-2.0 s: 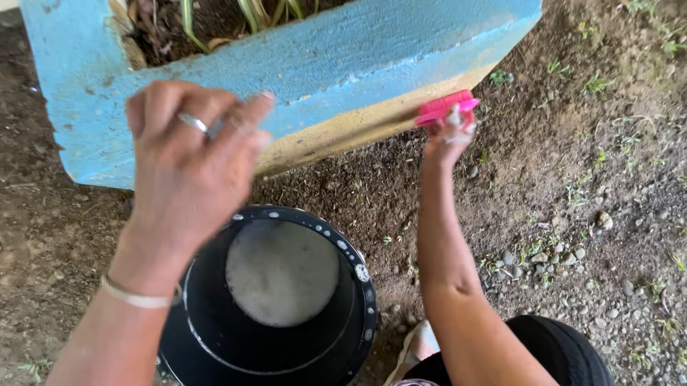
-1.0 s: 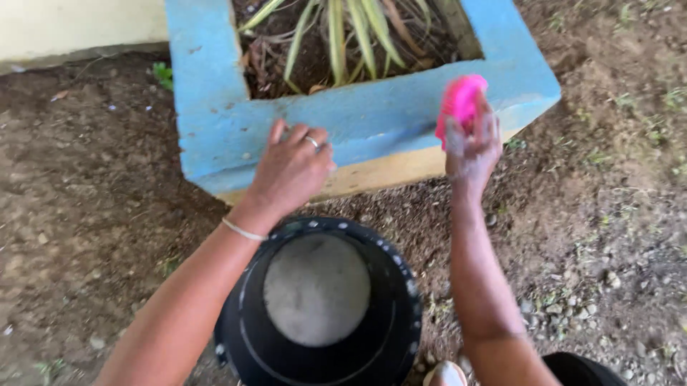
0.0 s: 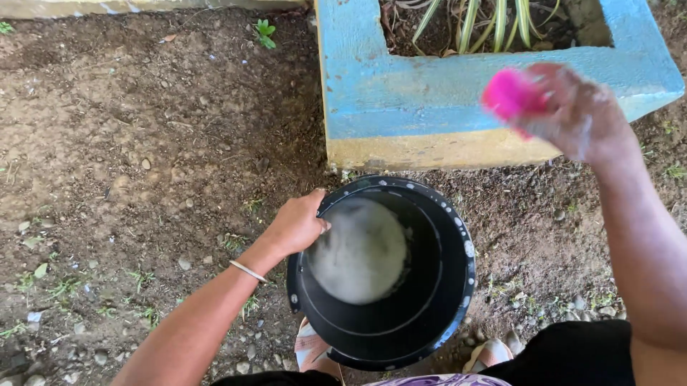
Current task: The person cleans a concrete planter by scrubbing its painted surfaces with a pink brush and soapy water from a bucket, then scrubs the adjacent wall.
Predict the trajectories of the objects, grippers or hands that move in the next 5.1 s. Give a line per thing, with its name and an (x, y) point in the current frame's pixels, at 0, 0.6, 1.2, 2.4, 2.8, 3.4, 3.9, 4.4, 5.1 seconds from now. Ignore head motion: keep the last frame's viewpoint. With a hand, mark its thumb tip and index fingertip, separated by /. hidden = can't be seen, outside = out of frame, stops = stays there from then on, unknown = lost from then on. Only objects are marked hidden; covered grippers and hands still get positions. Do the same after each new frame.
pink scrub brush: (516, 98) (446, 85) (373, 71) (448, 77) (449, 71) (346, 92) (361, 148) (437, 156) (350, 150)
black plastic bucket: (381, 272) (348, 269) (309, 253) (250, 233) (247, 230) (259, 225) (263, 211) (246, 211) (246, 211)
left hand: (329, 224)/(320, 195) (320, 207)/(306, 190) (277, 186)/(273, 167) (197, 190)/(186, 179) (194, 187)/(174, 177) (189, 157)/(179, 174) (211, 131)/(200, 141) (413, 184)/(391, 170) (343, 147)/(347, 142)
right hand: (489, 122)/(488, 113) (337, 249)/(338, 245) (371, 100)/(369, 47) (421, 78)/(429, 68) (442, 82)/(453, 63) (345, 116)/(347, 81) (370, 161)/(345, 153) (436, 166)/(455, 159) (455, 196)/(447, 184)

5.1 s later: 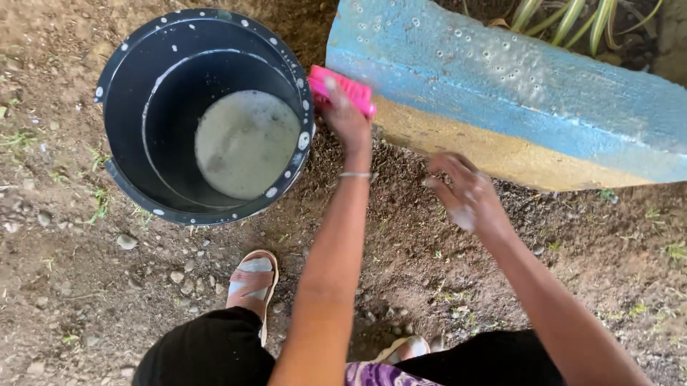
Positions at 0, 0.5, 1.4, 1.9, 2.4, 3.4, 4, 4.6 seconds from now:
pink scrub brush: (341, 90) (352, 110) (499, 125) (521, 151) (438, 140) (629, 167) outside outside
left hand: (332, 83)/(342, 81) (334, 109)/(345, 114) (524, 135)/(512, 112) (519, 160)/(553, 158) (429, 147)/(453, 160) (638, 198)/(633, 190) (685, 159)/outside outside
right hand: (430, 180)/(428, 165) (509, 246)/(485, 217) (601, 268)/(572, 233) (647, 274)/(620, 236) (658, 265)/(658, 247) outside/(682, 256) outside/(681, 244) (675, 248)/(666, 235)

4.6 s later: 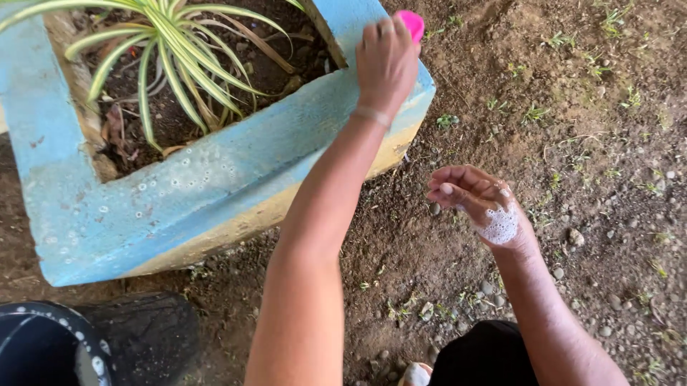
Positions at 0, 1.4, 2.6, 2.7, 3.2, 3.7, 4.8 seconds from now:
pink scrub brush: (405, 29) (218, 134) (32, 187) (7, 185) (24, 136) (57, 202) (141, 237)
left hand: (416, 42)/(395, 20) (216, 128)/(229, 127) (49, 189)/(10, 183) (31, 186)/outside (52, 142)/(24, 129) (77, 205)/(59, 198) (171, 253)/(141, 215)
right hand: (445, 187)/(436, 178) (372, 209)/(361, 203) (372, 180)/(365, 181) (375, 191)/(369, 192) (395, 191)/(385, 184) (361, 211)/(353, 204) (156, 259)/(104, 221)

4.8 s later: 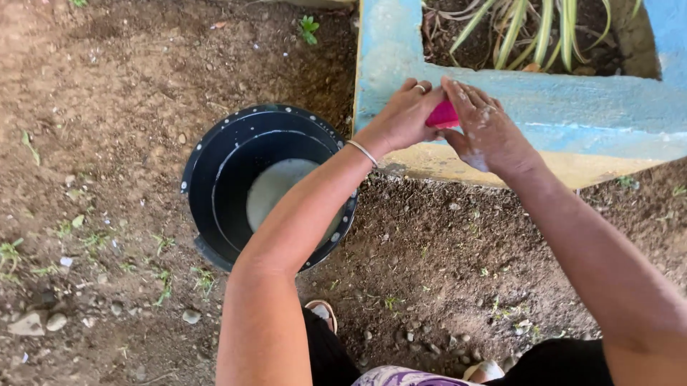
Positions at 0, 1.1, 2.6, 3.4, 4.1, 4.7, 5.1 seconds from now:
pink scrub brush: (442, 114) (443, 72) outside outside outside outside outside
black plastic bucket: (269, 190) (295, 170) outside outside outside outside outside
left hand: (441, 140)/(446, 98) (230, 166)/(217, 145) outside outside outside outside outside
right hand: (445, 135)/(447, 85) (443, 99)/(442, 54) outside outside outside outside outside

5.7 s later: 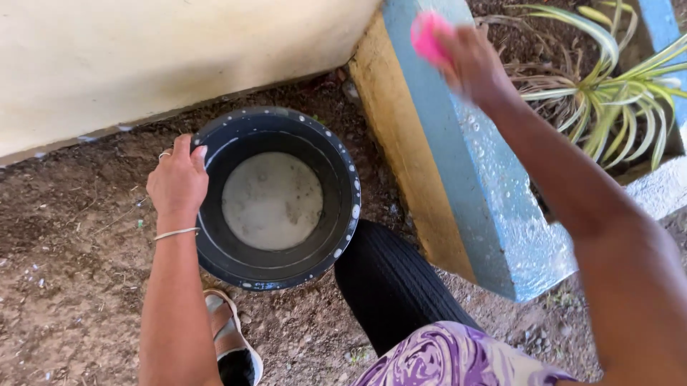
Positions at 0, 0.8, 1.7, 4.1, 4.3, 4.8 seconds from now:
pink scrub brush: (434, 40) (452, 166) hidden (390, 30) (392, 118) hidden
right hand: (439, 65)/(439, 39) (462, 175)/(449, 167) unknown

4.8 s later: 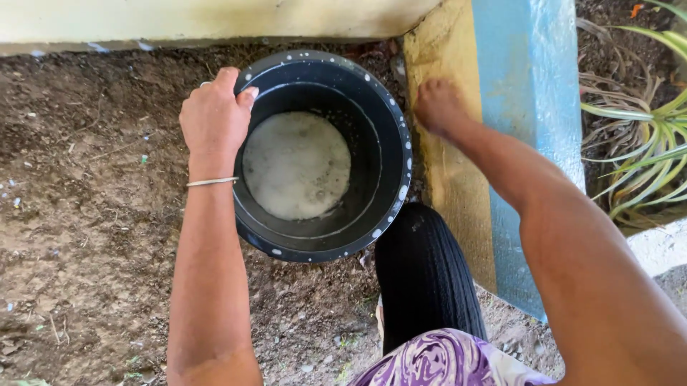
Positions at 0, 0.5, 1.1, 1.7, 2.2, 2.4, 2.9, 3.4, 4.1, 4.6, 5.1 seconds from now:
pink scrub brush: hidden hidden (429, 27) (414, 62) (315, 140) (281, 167) (425, 33) (434, 28) (415, 105) (454, 38) (451, 12)
black plastic bucket: (311, 157) (311, 156) (311, 160) (316, 156) (332, 168) (283, 159) (262, 162) (267, 158) (262, 163) (261, 179) (260, 170)
left hand: (253, 92)/(234, 78) (254, 94)/(234, 81) (251, 90)/(232, 79) (258, 91)/(237, 79) (271, 129)/(256, 110) (215, 132)/(199, 109) (179, 123)/(158, 101) (179, 124)/(163, 106) (177, 124)/(159, 112) (179, 127)/(159, 121) (177, 126)/(155, 117)
right hand: (428, 99)/(438, 93) (430, 84)/(439, 80) (432, 54)/(444, 52) (418, 107)/(417, 80) (304, 174)/(301, 168) (300, 180)/(283, 162) (440, 41)/(439, 29) (439, 45)/(438, 49) (427, 103)/(433, 100) (465, 57)/(471, 50) (460, 27)/(467, 17)

